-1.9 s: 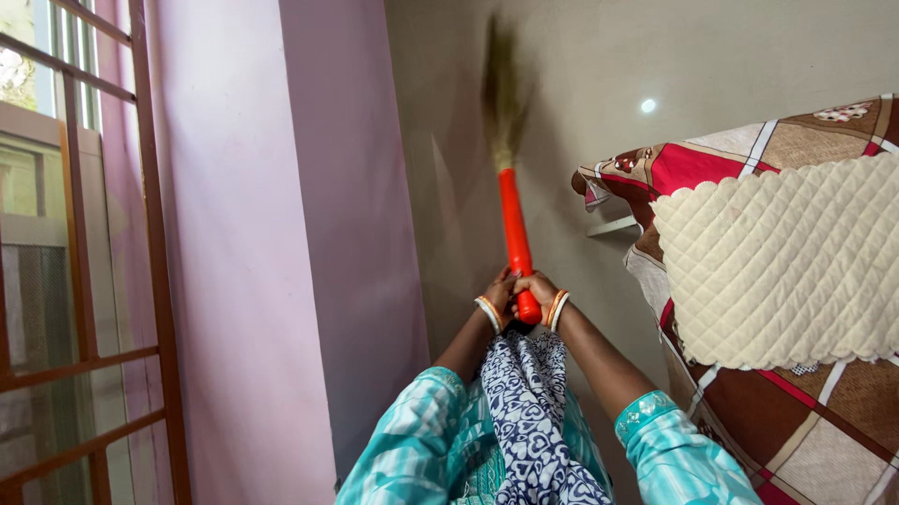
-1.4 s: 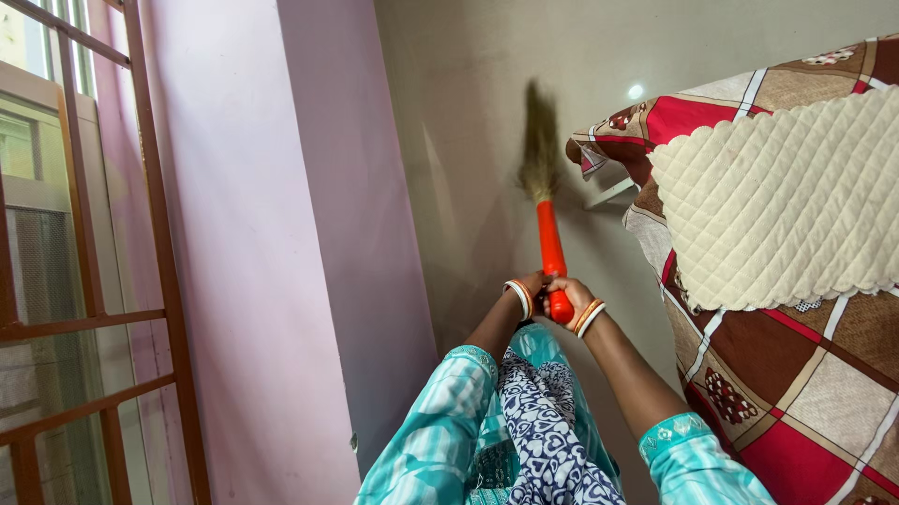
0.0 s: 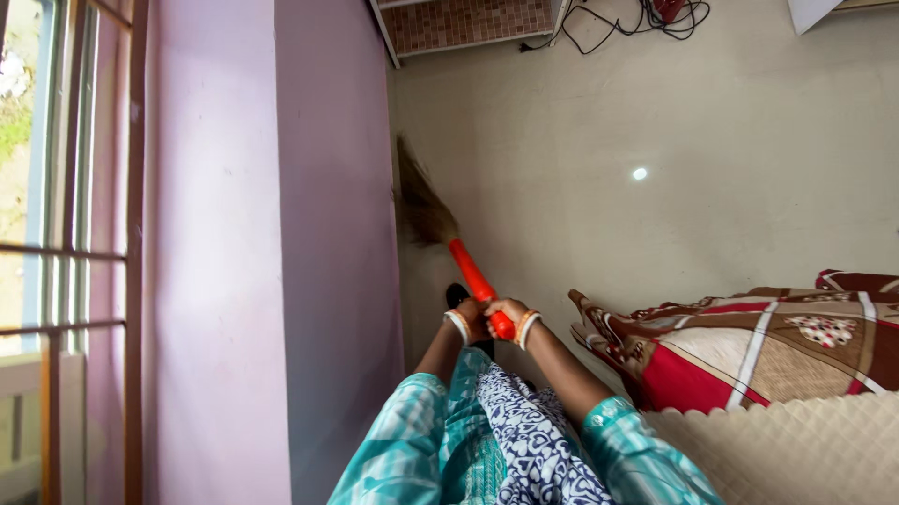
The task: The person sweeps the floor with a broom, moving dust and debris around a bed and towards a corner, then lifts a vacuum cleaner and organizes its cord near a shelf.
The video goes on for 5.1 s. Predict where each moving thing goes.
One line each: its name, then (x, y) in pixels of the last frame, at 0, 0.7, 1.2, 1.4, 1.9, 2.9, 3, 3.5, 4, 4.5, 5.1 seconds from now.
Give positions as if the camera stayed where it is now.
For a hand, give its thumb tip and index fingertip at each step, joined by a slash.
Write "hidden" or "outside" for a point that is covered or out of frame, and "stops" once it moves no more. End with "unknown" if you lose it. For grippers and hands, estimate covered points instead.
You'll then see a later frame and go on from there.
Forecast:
grass broom with red handle: (457, 245) (458, 144) (514, 64) (534, 64) (574, 74) (621, 89) (629, 114) (715, 47) (777, 7) outside (720, 94)
left hand: (494, 295)/(499, 302) (499, 216)/(497, 215) (526, 124)/(525, 134) (546, 123)/(540, 138) (554, 140)/(550, 149) (625, 178)/(612, 191) (642, 185)/(628, 197) (668, 121)/(670, 128) (725, 55)/(708, 60) (705, 33)/(696, 33) (606, 124)/(598, 130)
right hand: (483, 309)/(484, 311) (491, 232)/(490, 232) (516, 133)/(515, 137) (534, 128)/(532, 130) (539, 150)/(535, 155) (610, 173)/(604, 177) (624, 178)/(618, 181) (657, 125)/(656, 126) (706, 53)/(702, 56) (699, 15)/(695, 15) (596, 87)/(606, 105)

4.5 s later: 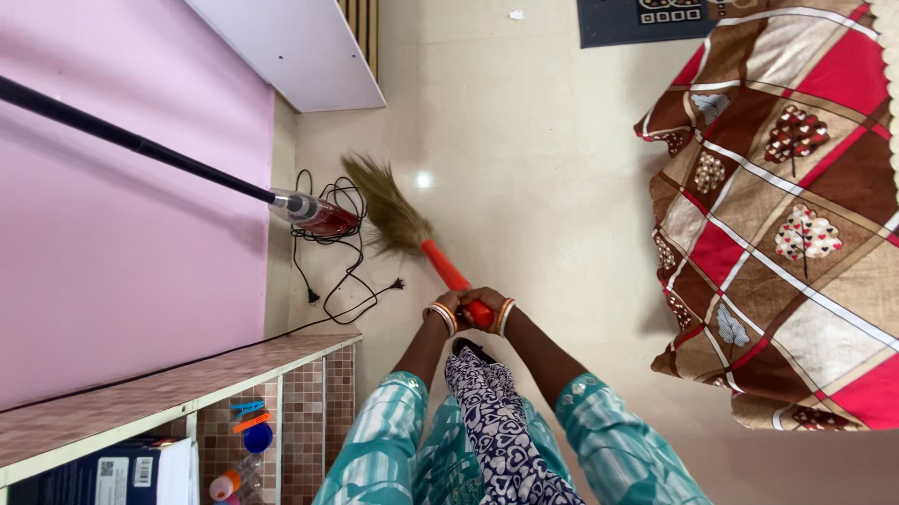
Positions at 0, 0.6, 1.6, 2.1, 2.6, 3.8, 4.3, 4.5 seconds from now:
grass broom with red handle: (427, 244) (566, 304) (605, 336) (516, 303) (630, 383) (532, 312) (595, 221) (597, 258)
left hand: (471, 284)/(472, 295) (581, 420)/(576, 419) (574, 434)/(576, 432) (500, 372)/(495, 380) (551, 415)/(552, 416) (506, 393)/(507, 397) (572, 324)/(571, 333) (588, 338)/(586, 346)
right hand: (461, 298)/(459, 301) (555, 445)/(565, 424) (556, 449)/(559, 433) (485, 382)/(485, 381) (531, 417)/(541, 414) (487, 406)/(489, 396) (565, 344)/(563, 329) (577, 349)/(572, 347)

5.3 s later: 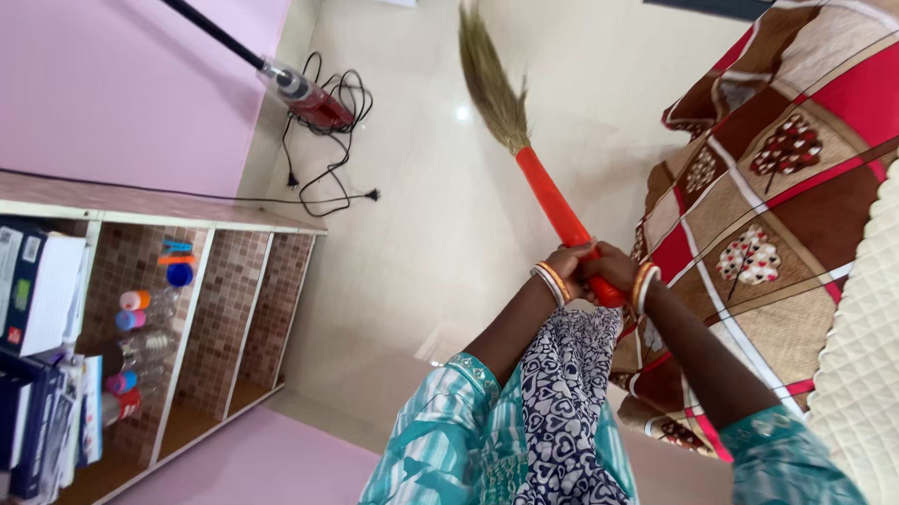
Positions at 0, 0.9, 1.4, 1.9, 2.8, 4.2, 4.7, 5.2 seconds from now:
grass broom with red handle: (525, 156) (581, 25) (622, 116) outside outside outside outside outside
left hand: (586, 242)/(588, 247) (634, 112)/(634, 112) (701, 123)/(716, 128) (619, 57)/(614, 58) outside/(508, 15) (430, 18)/(438, 26) (440, 28)/(444, 41) (417, 14)/(417, 25)
right hand: (583, 270)/(580, 259) (628, 131)/(630, 129) (698, 126)/(683, 122) (616, 59)/(615, 40) outside (432, 17)/(434, 25) (440, 21)/(441, 27) (421, 18)/(421, 21)

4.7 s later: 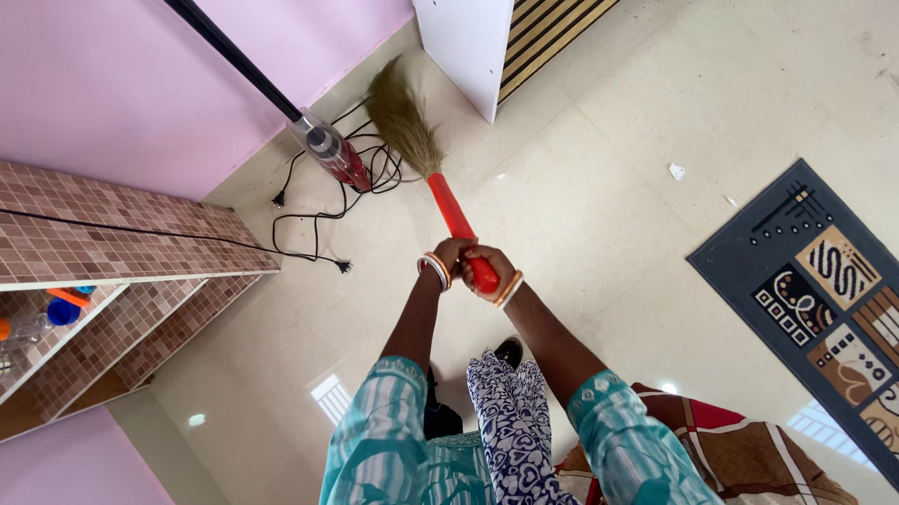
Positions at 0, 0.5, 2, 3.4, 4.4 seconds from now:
grass broom with red handle: (435, 180) (426, 159) (471, 241) (451, 163) outside
left hand: (472, 237)/(469, 249) (455, 221)/(452, 224) (467, 343)/(466, 337) (415, 133)/(398, 121) outside
right hand: (468, 252)/(466, 255) (451, 240)/(451, 240) (454, 360)/(452, 359) (425, 147)/(422, 133) outside

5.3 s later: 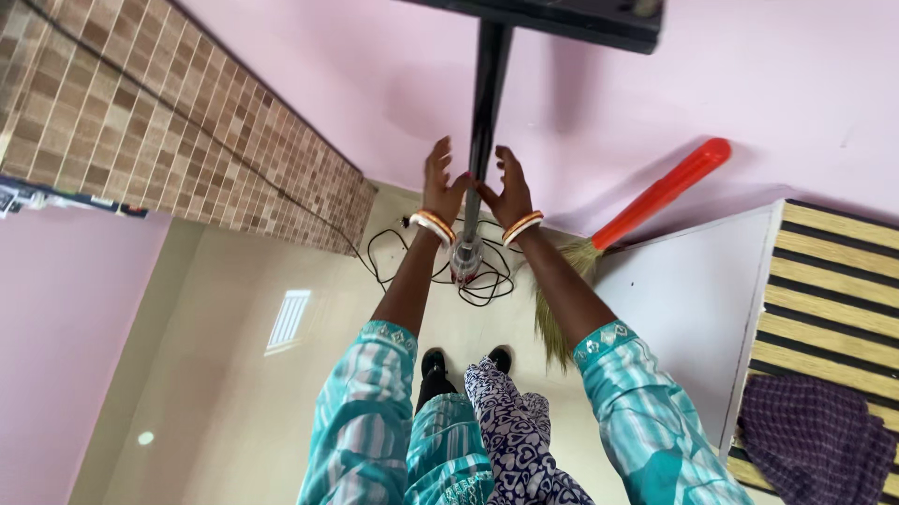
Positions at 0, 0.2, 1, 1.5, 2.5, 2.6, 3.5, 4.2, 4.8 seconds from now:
red and black stick vacuum cleaner: (480, 147) (480, 153) (387, 240) (84, 464) outside outside outside outside (184, 263)
black vacuum power cord: (478, 278) (478, 278) (478, 278) (315, 420) outside outside (32, 360) (308, 358) (308, 358)
left hand: (470, 177)/(447, 139) (479, 179)/(465, 139) (415, 247)/(400, 222) (177, 419)/(166, 396) outside outside outside outside (132, 354)/(120, 339)
right hand: (476, 186)/(501, 147) (474, 182)/(488, 149) (391, 244)/(397, 232) (157, 439)/(150, 414) outside outside outside outside (193, 356)/(205, 338)

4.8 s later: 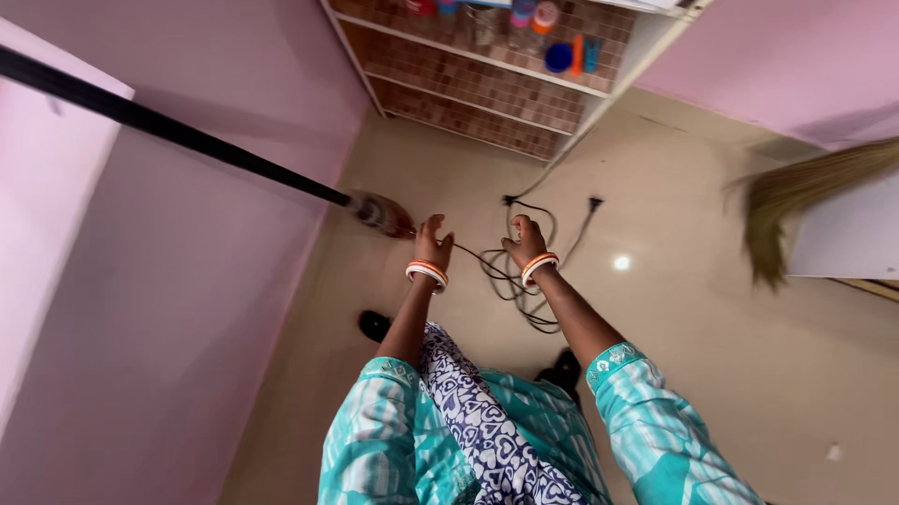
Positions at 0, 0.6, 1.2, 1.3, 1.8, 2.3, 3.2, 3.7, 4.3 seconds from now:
black vacuum power cord: (520, 274) (520, 274) (520, 274) (520, 274) (529, 269) (520, 242) (353, 274) (318, 256) (372, 275)
left hand: (450, 233)/(441, 215) (518, 302)/(503, 291) (522, 303)/(503, 293) (524, 301)/(504, 292) (525, 298)/(514, 297) (504, 256)/(493, 246) (345, 284)/(343, 274) (310, 242)/(298, 223) (495, 208)/(495, 194)
right hand: (504, 241)/(514, 222) (592, 281)/(597, 274) (547, 289)/(547, 269) (544, 290)/(540, 270) (544, 288)/(542, 275) (524, 248)/(525, 242) (367, 276)/(366, 271) (309, 228)/(305, 221) (518, 207)/(516, 202)

